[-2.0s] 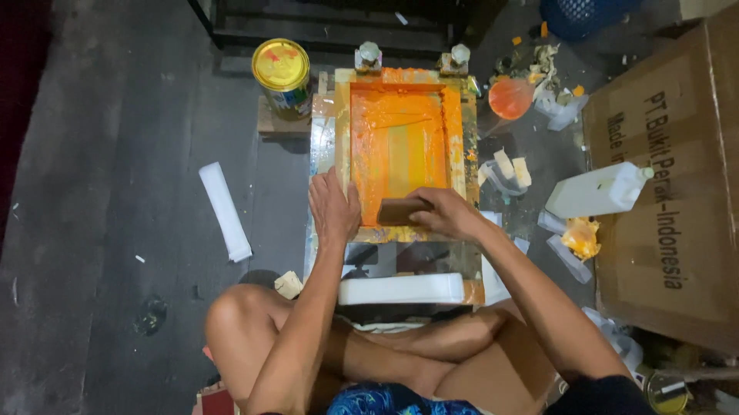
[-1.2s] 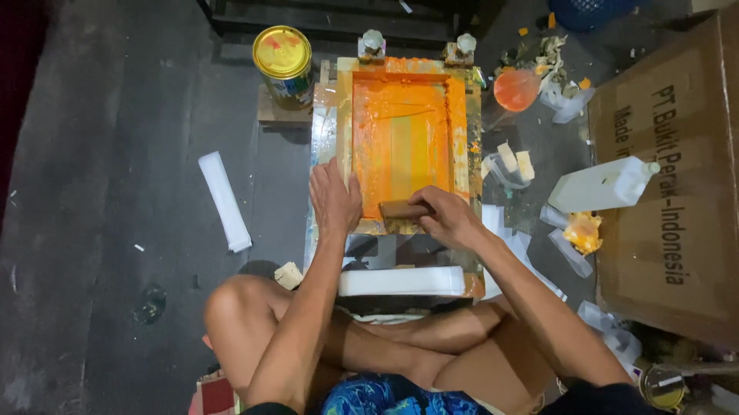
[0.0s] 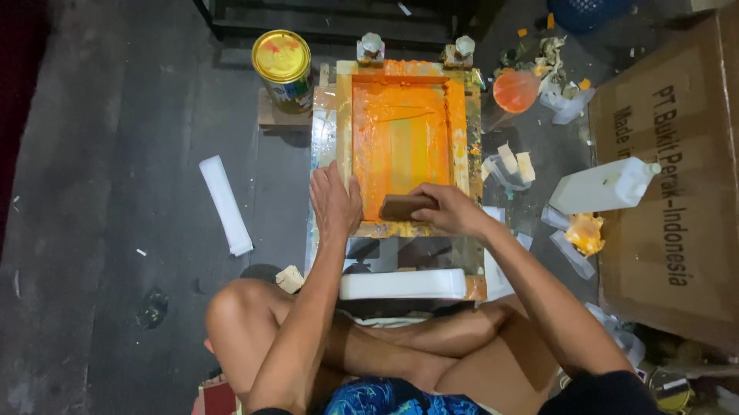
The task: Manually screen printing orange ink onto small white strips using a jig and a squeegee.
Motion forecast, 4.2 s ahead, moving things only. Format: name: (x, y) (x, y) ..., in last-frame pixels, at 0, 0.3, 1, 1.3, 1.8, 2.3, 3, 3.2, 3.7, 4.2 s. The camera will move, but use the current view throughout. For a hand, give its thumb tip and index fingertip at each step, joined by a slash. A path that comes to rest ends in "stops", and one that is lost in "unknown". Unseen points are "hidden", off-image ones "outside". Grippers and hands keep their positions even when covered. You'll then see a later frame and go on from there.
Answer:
wooden squeegee: (405, 207) (404, 147) (406, 211) (402, 154) (406, 202) (459, 173) (465, 188) (476, 178) stops
wooden printing screen with orange ink: (402, 148) (402, 148) (402, 148) (402, 148) (402, 148) (402, 148) (415, 154) (411, 150) (423, 136) (419, 134)
left hand: (356, 179)/(340, 165) (358, 182)/(344, 168) (356, 182)/(341, 167) (358, 180)/(342, 166) (358, 177)/(342, 162) (360, 197)/(347, 182) (374, 238)/(351, 196) (372, 237)/(350, 197) (379, 215)/(348, 180) (379, 214)/(347, 178)
right hand: (416, 216)/(409, 203) (412, 158)/(411, 144) (422, 214)/(409, 202) (412, 161)/(410, 148) (424, 211)/(413, 197) (460, 191)/(474, 181) (474, 206)/(493, 197) (483, 226)/(494, 215) (405, 267)/(409, 254) (407, 262)/(414, 257)

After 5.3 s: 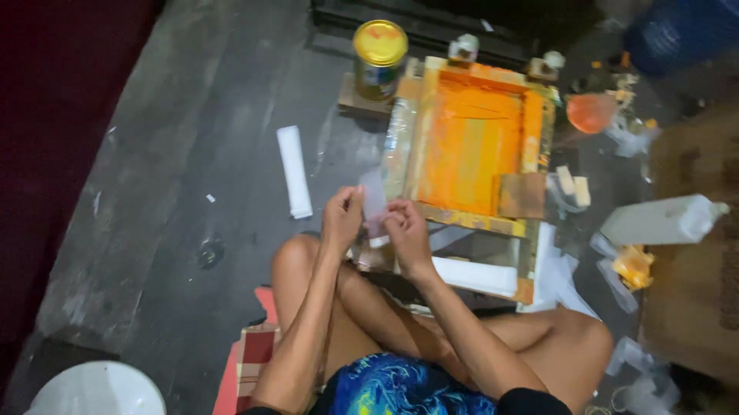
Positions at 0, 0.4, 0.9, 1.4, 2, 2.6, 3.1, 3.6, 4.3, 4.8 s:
stack of white strips: (462, 274) (462, 274) (462, 274) (462, 274) (456, 273) (480, 280) (479, 285) (479, 282) (476, 271) (480, 271)
translucent white strip: (373, 202) (294, 160) (293, 171) (294, 169) hidden hidden hidden hidden hidden hidden
left hand: (360, 191)/(367, 199) (267, 177)/(276, 175) (286, 202)/(286, 190) (282, 200)/(278, 184) (436, 242)/(440, 228) (462, 299)/(473, 262) (454, 283)/(470, 270) (449, 278)/(450, 274) (429, 263)/(429, 257) (435, 272)/(439, 251)
right hand: (383, 218)/(386, 206) (309, 200)/(310, 195) (307, 205)/(312, 199) (318, 196)/(322, 192) (490, 281)/(492, 267) (491, 300)/(496, 262) (498, 296)/(490, 271) (505, 296)/(507, 285) (515, 290)/(516, 278) (517, 291)/(518, 272)

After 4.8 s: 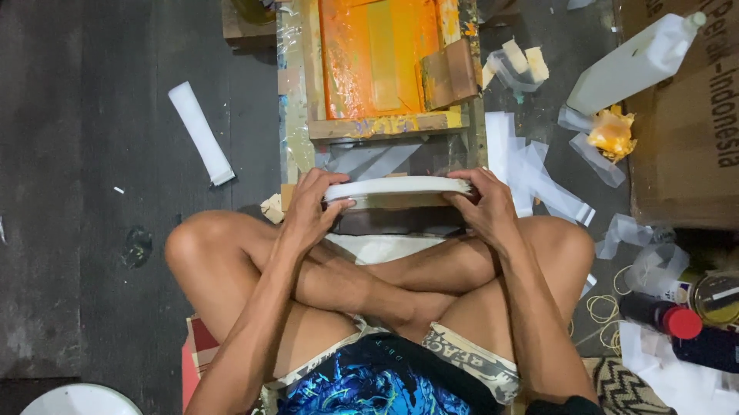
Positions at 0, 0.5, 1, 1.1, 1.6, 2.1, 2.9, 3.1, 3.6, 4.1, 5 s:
wooden printing screen with orange ink: (380, 54) (380, 54) (380, 54) (380, 54) (380, 54) (380, 54) (380, 54) (380, 54) (382, 60) (382, 50) outside
translucent white strip: hidden hidden hidden hidden hidden (419, 184) (523, 181) (498, 175) (462, 166) (424, 154) (399, 84)
left hand: (353, 203)/(350, 179) (342, 203)/(353, 189) (360, 210)/(359, 186) (359, 208)/(359, 181) (362, 212)/(361, 182) (363, 213)/(361, 185) (503, 198)/(502, 186) (470, 190)/(468, 187) (344, 143)/(321, 120) (333, 138)/(319, 127) (307, 30)/(276, 6)
right hand: (452, 199)/(448, 178) (465, 192)/(442, 182) (440, 206)/(445, 188) (436, 207)/(445, 178) (444, 197)/(459, 179) (479, 173)/(481, 173) (559, 180)/(545, 175) (516, 169)/(530, 141) (517, 158)/(518, 133) (478, 173)/(472, 155) (376, 152)/(397, 125)

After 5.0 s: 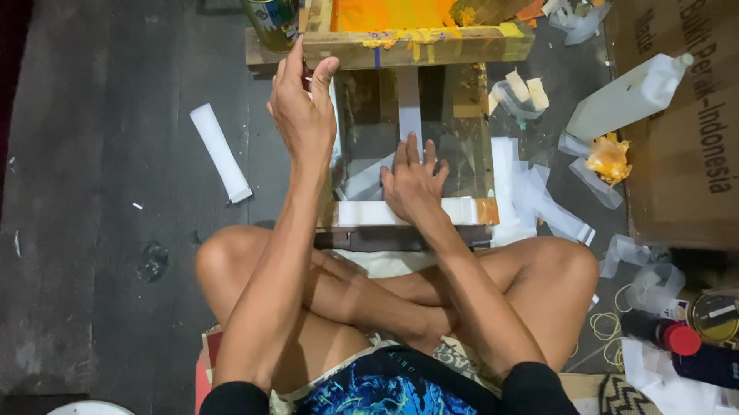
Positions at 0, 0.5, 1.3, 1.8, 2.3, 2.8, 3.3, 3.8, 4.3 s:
wooden squeegee: (491, 9) (491, 9) (491, 9) (491, 9) (491, 9) (456, 92) outside (370, 89) (378, 13)
wooden printing screen with orange ink: (410, 18) (410, 16) (406, 19) (399, 31) (393, 66) (391, 71) (382, 56) stops
translucent white strip: (409, 110) (402, 110) (401, 115) (398, 126) hidden hidden hidden hidden hidden
left hand: (333, 61)/(304, 38) (338, 58)/(304, 36) (339, 71)/(308, 46) (339, 95)/(313, 70) (345, 161)/(326, 142) (352, 106)/(326, 105) (345, 88)/(327, 86) (341, 93)/(320, 90) (337, 82)/(321, 80)
right hand: (384, 172)/(404, 147) (386, 179)/(404, 152) (390, 179)/(401, 151) (401, 192)/(406, 166) (401, 192)/(401, 168) (451, 130)/(481, 102) (406, 50)/(393, 37) (416, 146)/(398, 131) (399, 64)/(397, 46)

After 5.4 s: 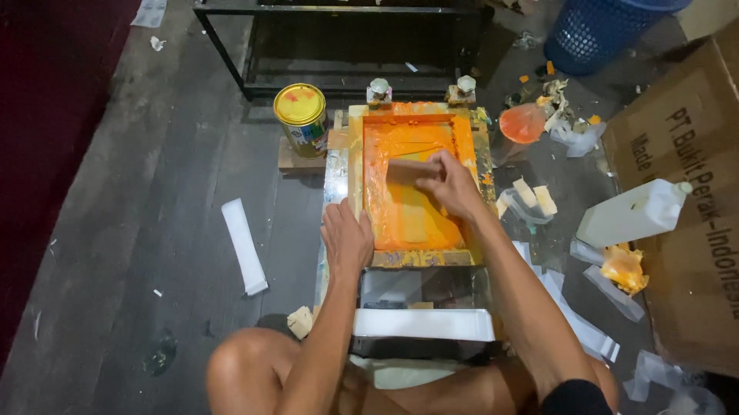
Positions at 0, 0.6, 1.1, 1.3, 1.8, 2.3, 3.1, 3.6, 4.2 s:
wooden squeegee: (413, 172) (420, 253) (415, 194) (411, 178) (410, 263) (408, 172) (405, 190) (408, 245) (411, 244)
left hand: (364, 210)/(350, 202) (363, 221)/(348, 211) (365, 210)/(349, 204) (364, 208)/(348, 203) (361, 223)/(345, 215) (359, 223)/(344, 214) (358, 223)/(343, 214) (357, 229)/(342, 221) (357, 228)/(340, 221)
right hand: (416, 184)/(424, 168) (430, 258)/(432, 225) (421, 205)/(424, 185) (414, 190)/(422, 178) (429, 268)/(417, 250) (415, 184)/(410, 170) (415, 202)/(411, 186) (430, 258)/(417, 239) (426, 252)/(415, 242)

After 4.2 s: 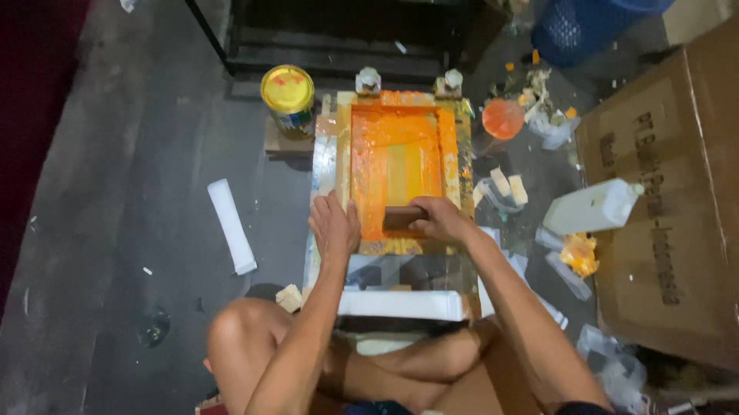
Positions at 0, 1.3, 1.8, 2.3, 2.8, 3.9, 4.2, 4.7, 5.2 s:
wooden squeegee: (405, 217) (401, 151) (403, 235) (399, 144) (401, 236) (402, 227) (398, 164) (401, 214) (396, 182)
right hand: (417, 224)/(407, 215) (411, 159)/(405, 146) (419, 241)/(406, 227) (407, 151)/(403, 142) (417, 244)/(406, 229) (417, 235)/(406, 222) (407, 172)/(403, 160) (416, 224)/(409, 206) (405, 189)/(401, 179)

